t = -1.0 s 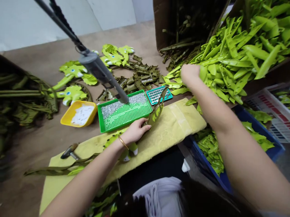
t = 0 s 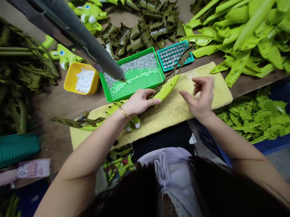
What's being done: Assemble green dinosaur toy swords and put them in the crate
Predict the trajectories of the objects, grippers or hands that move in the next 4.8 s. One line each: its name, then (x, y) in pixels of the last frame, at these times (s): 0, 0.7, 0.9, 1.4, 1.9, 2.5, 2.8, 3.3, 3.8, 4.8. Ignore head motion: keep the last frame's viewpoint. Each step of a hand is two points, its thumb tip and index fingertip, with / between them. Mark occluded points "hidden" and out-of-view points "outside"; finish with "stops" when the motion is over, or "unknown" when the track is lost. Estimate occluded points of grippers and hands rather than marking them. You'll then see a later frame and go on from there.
green dinosaur toy sword: (123, 118) (130, 120) (133, 121) (143, 115) (146, 116) (142, 121) (124, 113) (110, 112) stops
lime green curved cover piece: (167, 88) (170, 96) (172, 99) (183, 89) (180, 79) (177, 88) (167, 100) (155, 99) stops
gray electric screwdriver: (79, 39) (79, 39) (79, 39) (79, 39) (79, 39) (79, 39) (79, 39) (157, 12) (156, 20) (202, 59)
left hand: (165, 103)/(160, 101) (167, 109)/(160, 107) (168, 112)/(161, 106) (181, 100)/(167, 100) (175, 92)/(165, 97) (174, 106)/(164, 103) (160, 112)/(156, 101) (143, 110)/(142, 101) (142, 110)/(139, 104) (142, 110)/(141, 104)
right hand: (173, 96)/(175, 83) (174, 95)/(174, 98) (184, 86)/(187, 94) (192, 82)/(187, 95) (166, 94)/(167, 102) (166, 103)/(169, 110) (137, 11)/(127, 3) (127, 25)/(132, 25) (133, 34)/(138, 35) (176, 74)/(172, 65)

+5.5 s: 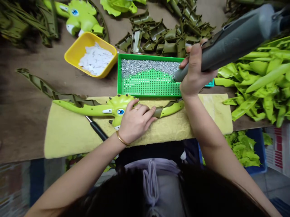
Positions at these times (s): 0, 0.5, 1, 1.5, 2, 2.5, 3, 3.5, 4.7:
green dinosaur toy sword: (120, 110) (119, 109) (119, 108) (120, 109) (120, 109) (120, 108) (120, 109) (121, 110) (131, 112)
lime green curved cover piece: (172, 109) (171, 109) (174, 108) (166, 112) (165, 112) (171, 109) (171, 109) (167, 113) hidden
gray electric screwdriver: (227, 45) (217, 46) (256, 71) (226, 109) (220, 67) (215, 37) (224, 70) (209, 84) (184, 118)
left hand: (155, 116)/(155, 109) (155, 117)/(155, 108) (156, 116)/(155, 108) (156, 117)/(155, 109) (155, 117)/(155, 109) (155, 116)/(155, 108) (156, 116)/(154, 108) (156, 116)/(155, 109) (128, 123)/(122, 120)
right hand: (201, 37)/(201, 36) (187, 48)/(189, 47) (226, 73)/(226, 59) (188, 113)/(193, 98) unknown

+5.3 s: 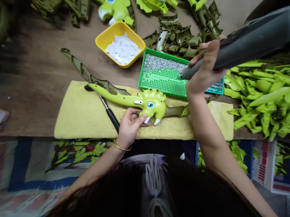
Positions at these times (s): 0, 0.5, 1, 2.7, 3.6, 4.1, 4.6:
green dinosaur toy sword: (152, 106) (152, 106) (152, 105) (153, 106) (153, 107) (149, 111) (152, 108)
lime green curved cover piece: (187, 111) (187, 110) hidden hidden hidden (187, 112) (193, 108)
gray electric screwdriver: (240, 48) (236, 53) (210, 76) hidden (175, 71) (169, 93) (180, 33)
left hand: (149, 115)/(140, 112) (149, 115)/(140, 113) (148, 115)/(140, 113) (152, 123)/(142, 113) (152, 122)/(144, 112) (152, 123)/(145, 115) (132, 115)/(122, 103)
right hand: (221, 42)/(221, 39) (227, 46)/(228, 37) (175, 93)/(183, 74) unknown

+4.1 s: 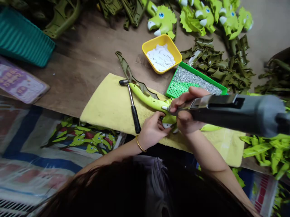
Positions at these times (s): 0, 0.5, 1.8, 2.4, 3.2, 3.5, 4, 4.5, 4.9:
green dinosaur toy sword: (170, 118) (176, 115) (176, 123) (179, 119) (161, 118) (174, 123) (172, 130) (22, 152) (33, 132)
lime green curved cover piece: (209, 128) (218, 126) (215, 129) (219, 125) (202, 130) (216, 134) (217, 143) (64, 60) (36, 27)
gray electric screwdriver: (231, 113) (234, 55) hidden (217, 48) (141, 60) hidden outside (252, 86) (252, 86)
left hand: (171, 129)/(166, 120) (157, 117)/(147, 104) (158, 106)/(148, 97) (148, 96)/(141, 93) (150, 99)/(142, 94) (150, 106)/(145, 87) (155, 129)/(160, 113) (14, 177)/(8, 156) (30, 163)/(46, 146)
right hand: (179, 119)/(192, 91) (212, 59)/(213, 55) (199, 92)/(203, 63) (190, 62)/(191, 60) (129, 73)/(143, 56) (224, 45)/(208, 36) (280, 78)/(277, 74) (156, 62)/(158, 59) (161, 57)/(159, 56)

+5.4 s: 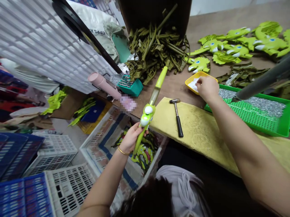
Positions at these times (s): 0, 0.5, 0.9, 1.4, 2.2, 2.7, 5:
green dinosaur toy sword: (147, 115) (160, 107) (163, 106) (156, 112) (139, 147) (140, 148) (131, 147)
lime green curved cover piece: (161, 78) (169, 73) (172, 70) (165, 74) (157, 116) (158, 118) hidden
small black-handled hammer: (178, 116) (178, 116) (178, 116) (177, 115) (174, 141) (172, 127) (190, 121)
small white plastic tab: (197, 85) (167, 113) (164, 115) hidden hidden hidden hidden
left hand: (146, 126)/(145, 127) (159, 117)/(160, 123) (163, 118)/(163, 122) (156, 123)/(154, 126) (136, 157)/(131, 151) (137, 157)/(133, 151) (135, 146)/(132, 144)
right hand: (198, 83)/(198, 83) (167, 112)/(168, 113) (164, 113)/(168, 113) (173, 126)/(177, 118) (181, 152)/(175, 140) (177, 145)/(173, 132) (188, 131)/(190, 123)

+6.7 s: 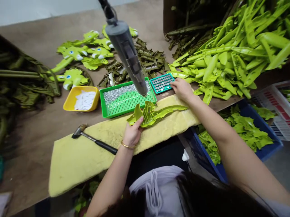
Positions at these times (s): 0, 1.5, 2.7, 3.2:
green dinosaur half shell: (152, 113) (145, 114) (150, 119) (149, 119)
left hand: (144, 116)/(142, 110) (143, 115)/(142, 108) (75, 105)/(75, 101) (45, 113)/(52, 109)
right hand: (172, 84)/(170, 84) (150, 111)/(149, 106) (156, 122)/(156, 119) (157, 122)/(156, 120)

